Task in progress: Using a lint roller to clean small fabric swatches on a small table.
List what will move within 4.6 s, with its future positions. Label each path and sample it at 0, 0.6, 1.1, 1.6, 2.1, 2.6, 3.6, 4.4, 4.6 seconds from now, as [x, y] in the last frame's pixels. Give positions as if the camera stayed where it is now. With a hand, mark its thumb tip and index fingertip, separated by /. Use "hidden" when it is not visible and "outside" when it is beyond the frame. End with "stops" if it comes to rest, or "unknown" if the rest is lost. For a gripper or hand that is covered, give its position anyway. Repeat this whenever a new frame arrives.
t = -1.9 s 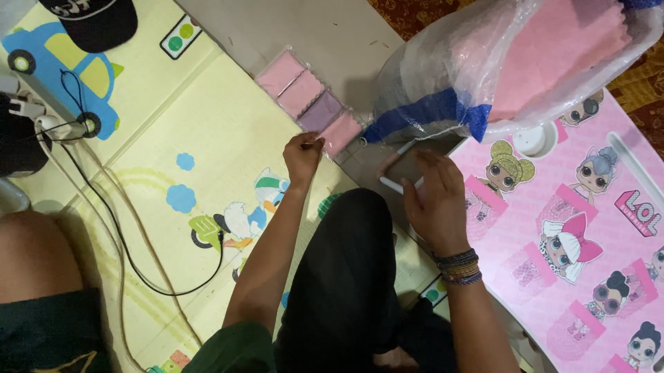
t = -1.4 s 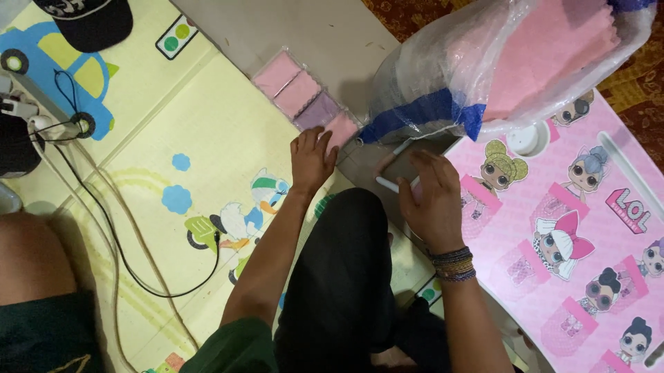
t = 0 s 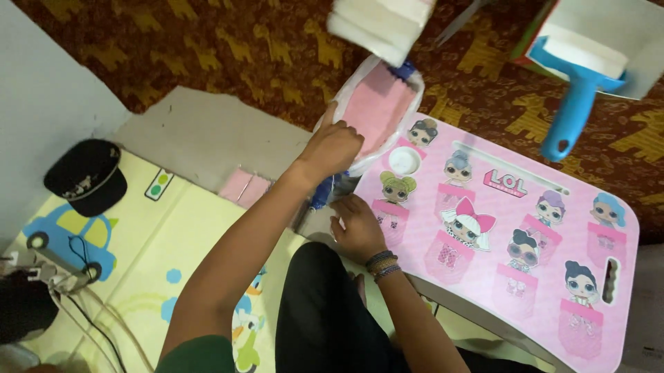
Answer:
blue lint roller: [577, 85] [577, 85] [577, 85] [577, 85] [577, 85] [577, 85] [621, 210] [521, 242] [524, 228]
pink and grey fabric swatch: [376, 106] [382, 104] [439, 297] [485, 268] [491, 252] [496, 261] stops
left hand: [350, 149]/[351, 147] [372, 132]/[371, 126] [433, 293]/[442, 287] [433, 233]/[434, 219] [434, 269]/[432, 244] [434, 263]/[429, 234] [424, 262]/[430, 244] [428, 269]/[429, 255] [429, 269]/[429, 256]
right hand: [332, 219]/[330, 205] [343, 210]/[341, 200] [435, 290]/[436, 272] [526, 272]/[549, 257] [489, 277]/[498, 262] [531, 218]/[527, 202] [614, 276]/[633, 236] [526, 265]/[534, 249] [525, 251]/[535, 235]

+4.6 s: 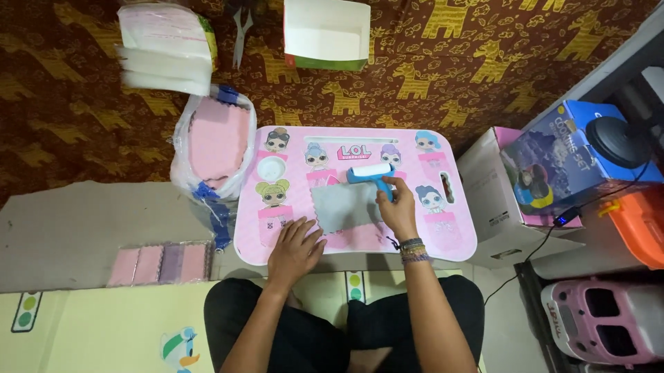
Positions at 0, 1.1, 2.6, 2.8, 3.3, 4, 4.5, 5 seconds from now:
blue lint roller: [375, 177] [352, 194] [328, 205] [336, 232] [328, 209] [338, 239] [359, 227] [344, 186]
left hand: [325, 242]/[322, 233] [324, 244]/[321, 234] [290, 222]/[288, 215] [291, 223]/[288, 216] [292, 224]/[289, 216] [295, 224]/[293, 217] [324, 244]/[320, 233] [322, 243]/[321, 234]
right hand: [381, 192]/[383, 179] [359, 211]/[361, 197] [333, 225]/[335, 211] [345, 256]/[345, 239] [332, 227]/[333, 213] [347, 264]/[345, 249] [370, 248]/[370, 234] [352, 207]/[352, 194]

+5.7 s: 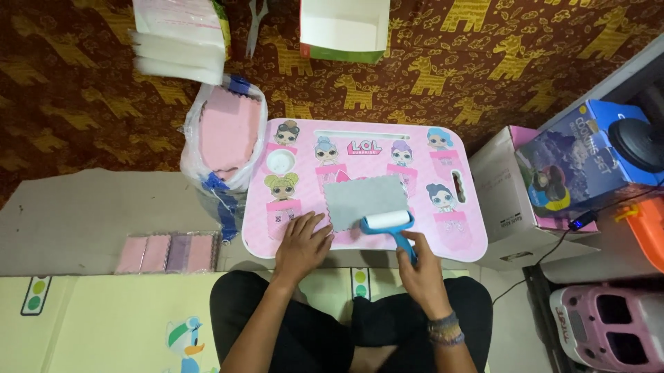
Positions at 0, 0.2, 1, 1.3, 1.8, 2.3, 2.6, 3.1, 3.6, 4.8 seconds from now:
blue lint roller: [390, 227] [384, 204] [392, 230] [409, 224] [393, 177] [390, 176] [399, 173] [386, 11] [344, 59] [346, 60]
pink and grey fabric swatch: [365, 203] [365, 203] [365, 203] [365, 203] [365, 203] [365, 203] [365, 203] [365, 203] [365, 203] [369, 235]
left hand: [331, 237]/[331, 227] [331, 238]/[331, 229] [332, 236]/[330, 228] [331, 236]/[331, 228] [331, 236]/[331, 228] [329, 236]/[330, 226] [331, 237]/[331, 230] [331, 238]/[330, 228] [330, 243]/[332, 231] [336, 251]/[356, 232]
right hand: [401, 248]/[400, 236] [392, 223]/[392, 210] [403, 261]/[400, 244] [421, 245]/[419, 232] [399, 197]/[400, 185] [388, 197]/[382, 196] [419, 162]/[407, 169] [371, 69]/[368, 47] [357, 78]/[341, 93] [388, 259]/[376, 251]

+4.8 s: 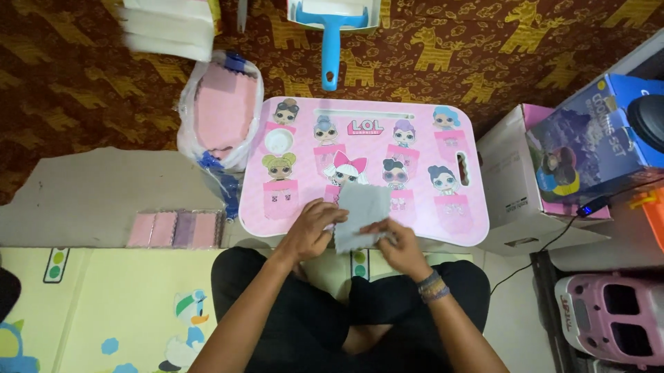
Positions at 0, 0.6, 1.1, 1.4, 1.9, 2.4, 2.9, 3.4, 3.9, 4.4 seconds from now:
pink and grey fabric swatch: [362, 217] [365, 207] [364, 204] [365, 205] [365, 205] [364, 205] [361, 201] [357, 191] [352, 196] [352, 196]
left hand: [327, 232]/[348, 213] [346, 218]/[339, 195] [346, 211]/[340, 192] [347, 212]/[342, 194] [346, 212]/[341, 195] [345, 212]/[341, 196] [343, 217]/[345, 201] [355, 225]/[344, 205] [354, 226]/[342, 207] [353, 230]/[342, 213]
right hand: [380, 241]/[367, 233] [381, 217]/[401, 192] [383, 206]/[399, 188] [382, 207]/[398, 190] [383, 206]/[398, 189] [383, 206]/[396, 190] [381, 198]/[378, 197] [370, 187]/[377, 167] [380, 138]/[377, 130] [326, 49]/[314, 68]

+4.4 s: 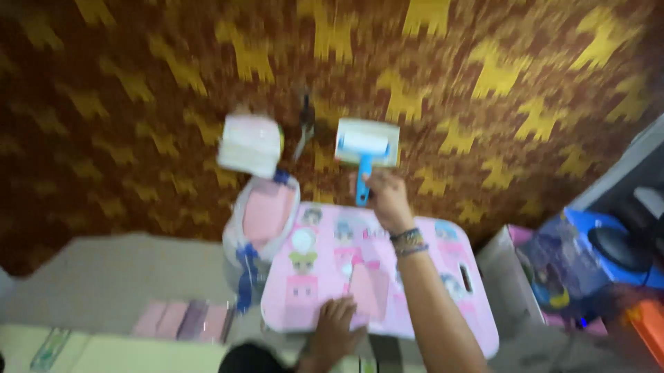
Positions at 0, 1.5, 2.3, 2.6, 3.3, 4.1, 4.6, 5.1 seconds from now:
blue lint roller: [365, 159] [360, 266] [386, 314] [398, 311] [377, 273] [387, 297] [365, 287] [383, 301]
left hand: [367, 327]/[356, 308] [360, 315]/[353, 312] [349, 309]/[348, 304] [359, 316]/[355, 312] [360, 316]/[356, 315] [342, 303]/[343, 301] [337, 300]/[340, 297] [337, 300]/[341, 296]
right hand: [363, 175]/[353, 186] [379, 276]/[374, 265] [394, 339]/[399, 324] [417, 331]/[416, 315] [397, 276]/[390, 268] [407, 304]/[397, 292] [386, 294]/[377, 281] [405, 307]/[394, 295]

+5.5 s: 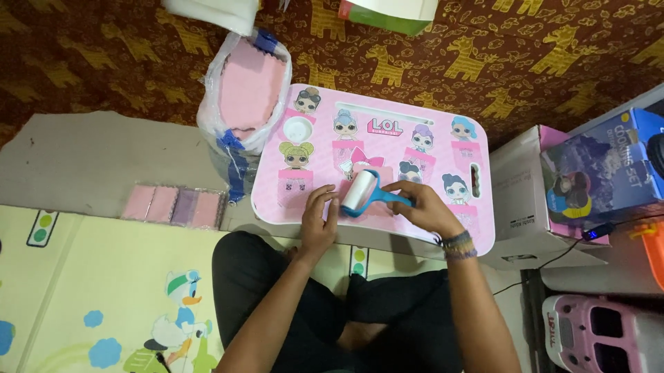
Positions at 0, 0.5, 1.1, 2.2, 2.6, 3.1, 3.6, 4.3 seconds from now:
blue lint roller: [368, 194] [391, 214] [387, 176] [376, 181] [396, 174] [387, 175] [362, 170] [384, 200]
left hand: [336, 201]/[339, 196] [360, 219]/[356, 212] [360, 219]/[356, 214] [347, 207]/[345, 197] [337, 202]/[336, 192] [327, 205]/[331, 188] [317, 202]/[328, 191] [320, 196]/[329, 191]
right hand: [390, 205]/[380, 188] [395, 240]/[400, 225] [390, 197]/[393, 183] [378, 199]/[381, 187] [420, 184]/[416, 173] [412, 177]/[404, 170] [386, 177]/[378, 167] [410, 207]/[402, 197]

